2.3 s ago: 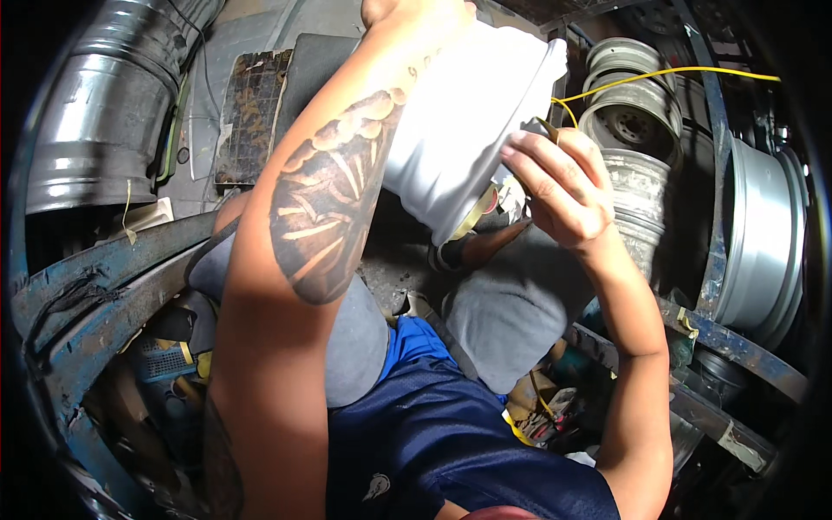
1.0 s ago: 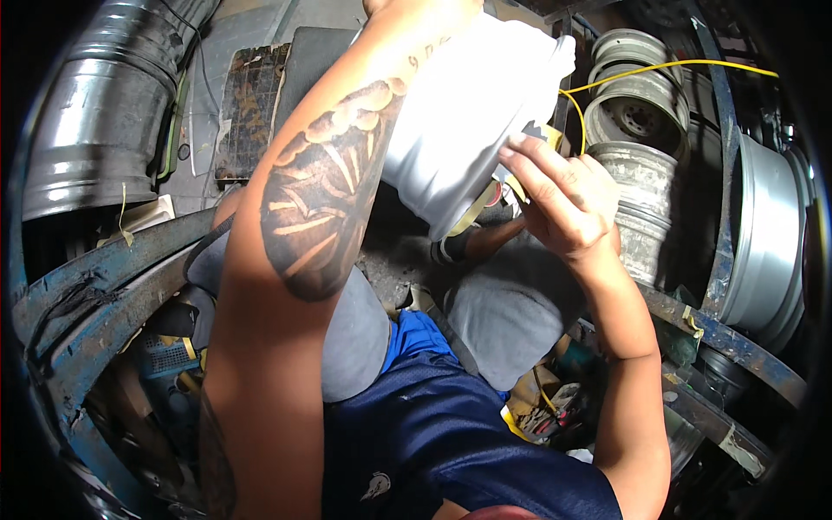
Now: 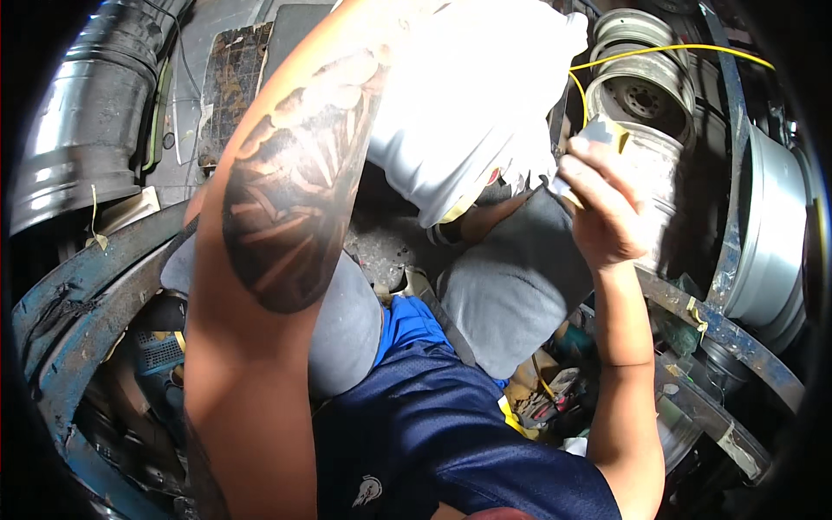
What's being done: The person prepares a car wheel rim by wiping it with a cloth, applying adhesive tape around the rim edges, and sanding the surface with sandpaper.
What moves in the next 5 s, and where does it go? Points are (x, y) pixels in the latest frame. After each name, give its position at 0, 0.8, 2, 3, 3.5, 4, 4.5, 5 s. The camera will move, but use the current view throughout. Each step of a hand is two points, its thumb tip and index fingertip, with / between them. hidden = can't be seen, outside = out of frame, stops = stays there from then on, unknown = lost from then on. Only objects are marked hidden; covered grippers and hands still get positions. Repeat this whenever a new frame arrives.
white car wheel rim: (468, 91) (466, 89) (454, 85) (421, 83) (410, 84) (408, 84) (396, 83) (411, 85)
gray sandpaper piece: (601, 138) (510, 170) (537, 82) (457, 121) (585, 78) (572, 94) (592, 92) (585, 101)
right hand: (546, 181)/(553, 163) (486, 207)/(472, 195) (501, 145)/(495, 133) (452, 186)/(438, 171) (607, 61)/(597, 51) (591, 97)/(587, 76) (626, 95)/(602, 76) (562, 107)/(577, 64)

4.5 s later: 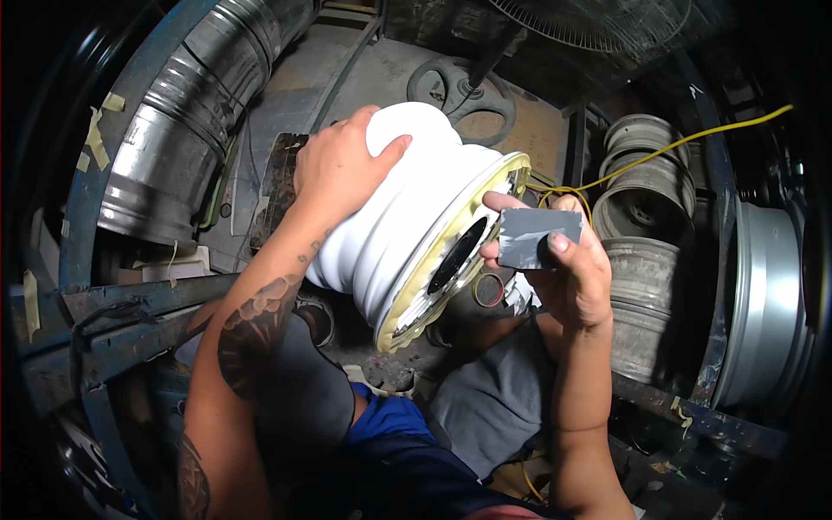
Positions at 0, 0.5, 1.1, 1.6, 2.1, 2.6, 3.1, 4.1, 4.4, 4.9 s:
white car wheel rim: (410, 221) (420, 225) (428, 227) stops
gray sandpaper piece: (537, 238) (534, 245) (523, 257) (541, 248) (496, 255) (463, 293) (463, 282) (463, 256) (455, 252) (451, 263)
left hand: (405, 142)/(371, 118) (414, 144)/(381, 120) (424, 146)/(392, 130) (424, 147)/(389, 122) (427, 149)/(393, 125) (429, 146)/(395, 126) (427, 142)/(391, 119) stops
right hand: (561, 238)/(551, 221) (516, 252)/(530, 215) (534, 268)/(523, 255) (547, 246)/(543, 224) (489, 256)/(484, 226) (469, 297)/(456, 265) (459, 284)/(457, 270) (486, 245)/(473, 225) (466, 252)/(459, 238) (455, 276)/(452, 258)

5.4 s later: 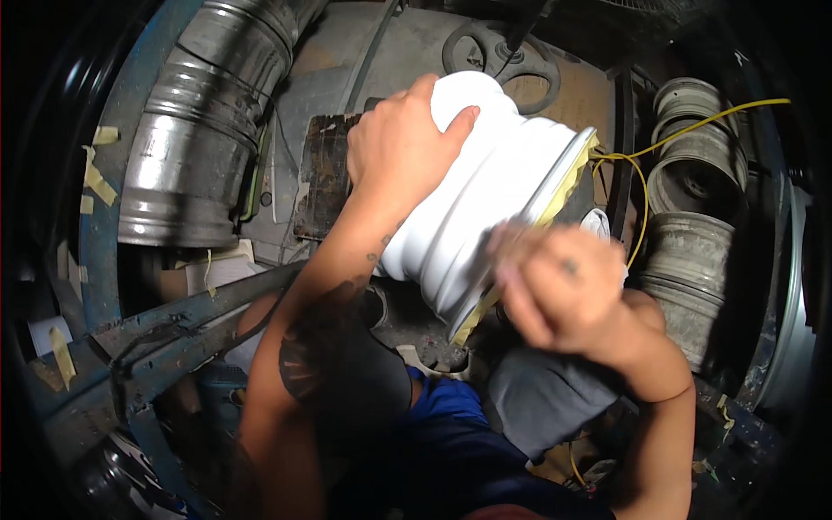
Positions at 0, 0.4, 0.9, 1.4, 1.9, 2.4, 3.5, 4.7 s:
white car wheel rim: (478, 198) (471, 199) (461, 200) (456, 204) (456, 202) (466, 209) (490, 214) (479, 205)
gray sandpaper piece: (491, 260) (557, 227) (624, 190) (609, 196) (633, 263) (559, 238) (522, 252) (494, 287)
right hand: (511, 258)/(519, 254) (558, 243)/(568, 227) (608, 206)/(631, 178) (612, 183)/(620, 185) (598, 271)/(621, 254) (548, 267)/(557, 247) (527, 253)/(539, 267) (499, 299)/(500, 284)

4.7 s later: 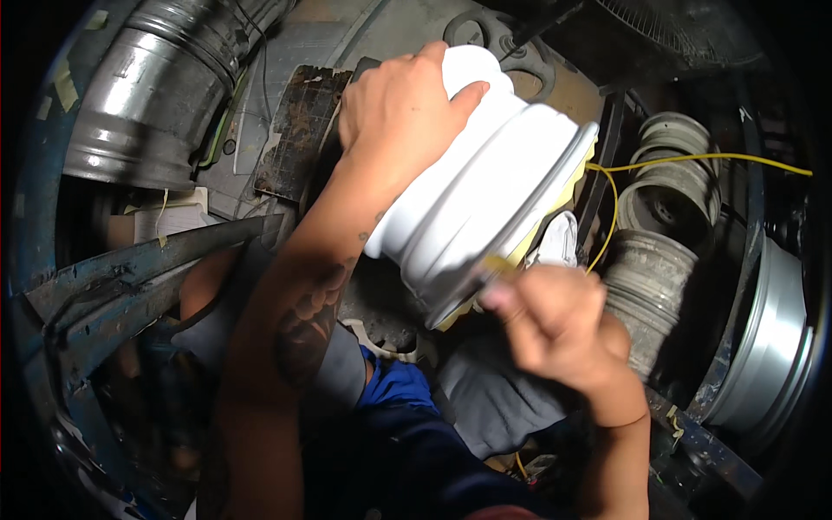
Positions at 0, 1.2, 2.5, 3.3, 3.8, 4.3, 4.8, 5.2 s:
white car wheel rim: (474, 182) (468, 177) (471, 185) (484, 196) stops
gray sandpaper piece: (491, 269) (488, 267) (529, 211) (618, 229) (621, 248) (558, 267) hidden hidden
left hand: (482, 92)/(438, 59) (473, 90)/(426, 54) (479, 101)/(433, 66) (481, 106)/(439, 65) (485, 106)/(442, 65) (484, 110)/(446, 71) (489, 110)/(448, 86) (490, 106)/(446, 85)
right hand: (495, 282)/(498, 267) (481, 293)/(486, 263) (549, 214)/(543, 224) (599, 250)/(601, 244) (587, 257)/(597, 229) (556, 263)/(551, 232) (545, 261)/(540, 248) (527, 278)/(514, 261)

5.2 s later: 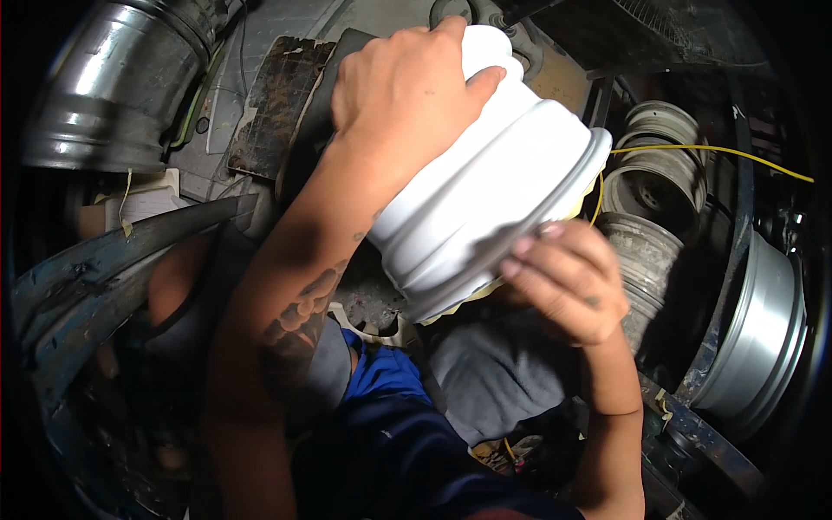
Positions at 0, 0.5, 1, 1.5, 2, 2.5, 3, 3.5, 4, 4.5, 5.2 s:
white car wheel rim: (484, 172) (482, 169) (480, 169) (472, 164) (459, 166) (463, 166) (467, 166) (473, 167) (468, 166) (456, 167) (430, 162)
gray sandpaper piece: hidden hidden hidden hidden hidden hidden hidden hidden hidden (672, 179) (522, 209)
left hand: (495, 80)/(447, 55) (517, 81)/(483, 48) (533, 102)/(523, 60) (485, 72)/(439, 32) (468, 72)/(419, 31) unknown
right hand: (531, 262)/(520, 244) (510, 287)/(497, 269) (498, 299)/(484, 282) (484, 309)/(474, 289) (529, 245)/(521, 217) (526, 248)/(520, 222) (562, 221)/(558, 194) (544, 235)/(543, 211) (547, 233)/(544, 210) (662, 187)/(662, 168) (520, 183)/(502, 183)

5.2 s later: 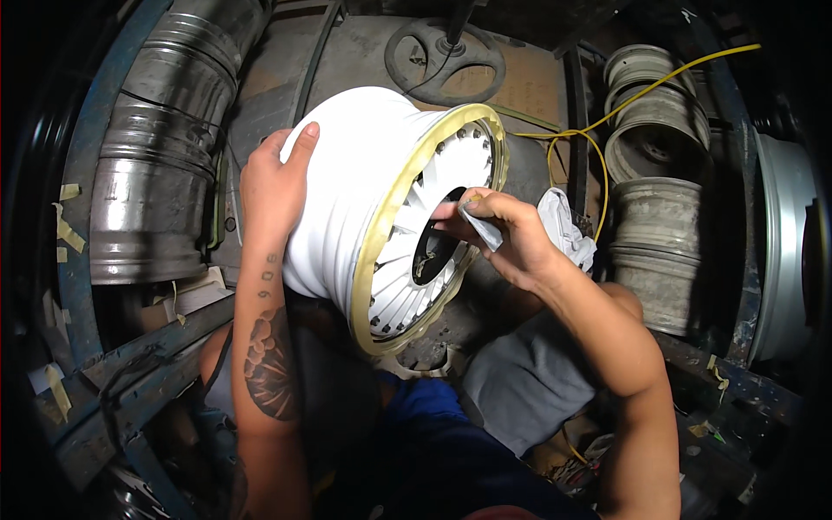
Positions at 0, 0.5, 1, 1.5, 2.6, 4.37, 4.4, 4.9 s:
white car wheel rim: (387, 214) (385, 211) (387, 208) (390, 207) (396, 210) (404, 212) stops
gray sandpaper piece: (481, 225) (473, 210) (482, 220) (482, 223) (431, 230) (433, 260) (434, 257) (445, 198)
left hand: (313, 126)/(293, 138) (292, 134)/(295, 139) (331, 126)/(309, 107) (329, 134)/(311, 118) (347, 138)/(330, 121) (353, 138)/(340, 116) stops
right hand: (469, 203)/(455, 209) (469, 181)/(460, 197) (478, 197)/(465, 208) (477, 216)/(464, 201) (431, 231)/(406, 203) (447, 272)/(416, 256) (446, 282)/(415, 266) (448, 285)/(420, 270)

